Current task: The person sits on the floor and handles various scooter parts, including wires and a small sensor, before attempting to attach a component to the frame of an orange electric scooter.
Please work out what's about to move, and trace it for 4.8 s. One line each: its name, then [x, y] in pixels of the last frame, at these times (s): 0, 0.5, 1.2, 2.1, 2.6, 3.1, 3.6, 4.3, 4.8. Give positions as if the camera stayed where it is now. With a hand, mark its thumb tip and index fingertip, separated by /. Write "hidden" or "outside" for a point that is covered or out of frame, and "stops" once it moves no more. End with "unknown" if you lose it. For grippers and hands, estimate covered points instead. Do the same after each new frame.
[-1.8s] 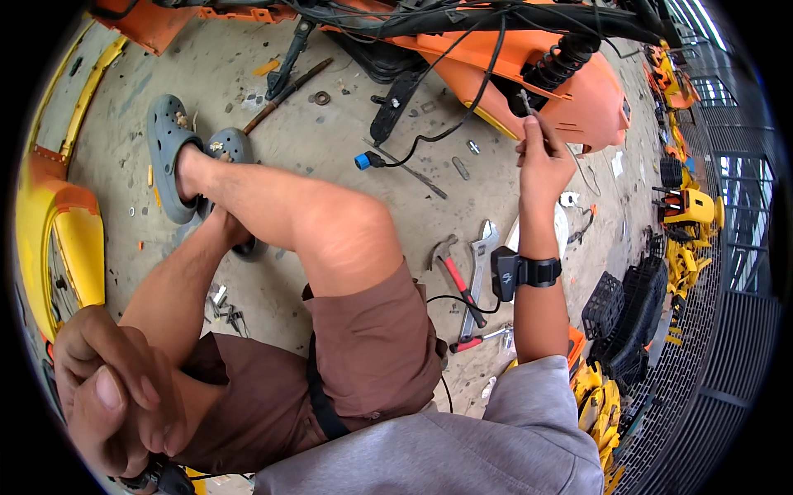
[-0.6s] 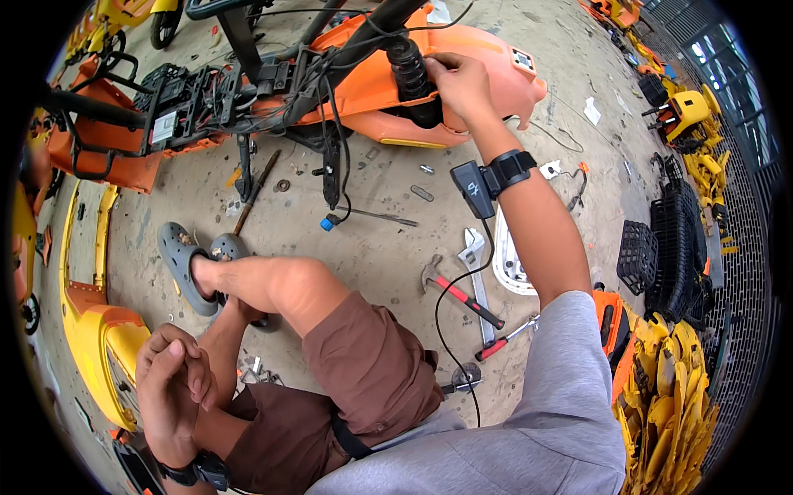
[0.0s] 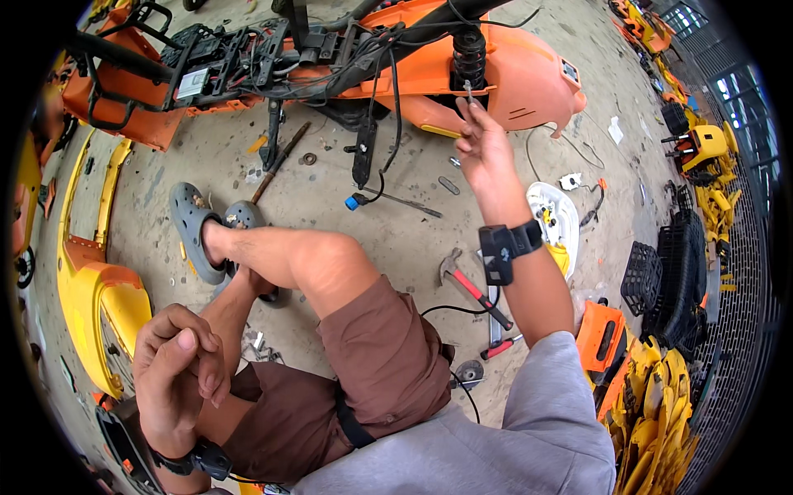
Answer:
small metal screwdriver bit: [468, 93] [466, 84] [447, 76] [431, 76] [442, 66] hidden hidden hidden [430, 128]
left hand: [180, 327]/[202, 345] [174, 333]/[194, 348] [173, 327]/[187, 344] [178, 344]/[200, 359] [180, 360]/[201, 374] [144, 345]/[162, 364] [141, 346]/[157, 366] [136, 349]/[152, 368] [174, 324]/[194, 341]
right hand: [476, 105]/[472, 102] [470, 94]/[466, 89] [453, 87]/[457, 84] [446, 73]/[438, 71] [454, 66]/[445, 64] [437, 54]/[430, 54] [461, 64]/[440, 60] [422, 84]/[420, 85] [436, 143]/[421, 143]

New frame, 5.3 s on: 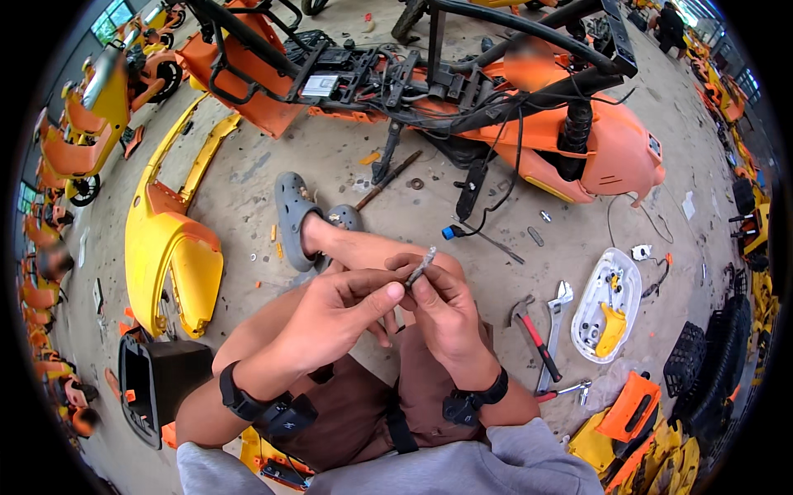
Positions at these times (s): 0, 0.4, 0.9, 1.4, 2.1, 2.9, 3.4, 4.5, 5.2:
small metal screwdriver bit: [421, 266] [404, 281] [387, 267] [387, 277] [391, 285] [387, 296] [391, 300] [392, 284] [383, 271]
left hand: [396, 289]/[412, 288] [384, 302]/[393, 308] [367, 284]/[381, 296] [362, 282]/[381, 306] [365, 285]/[380, 310] [365, 294]/[370, 318] [364, 298]/[372, 324] [381, 304]/[379, 313] [377, 300]/[367, 298]
right hand: [425, 281]/[399, 265] [405, 297]/[383, 276] [413, 294]/[409, 274] [433, 277]/[422, 247] [408, 294]/[397, 283] [428, 288]/[424, 282] [419, 292]/[409, 290] [431, 302]/[423, 305] [409, 337]/[410, 336]

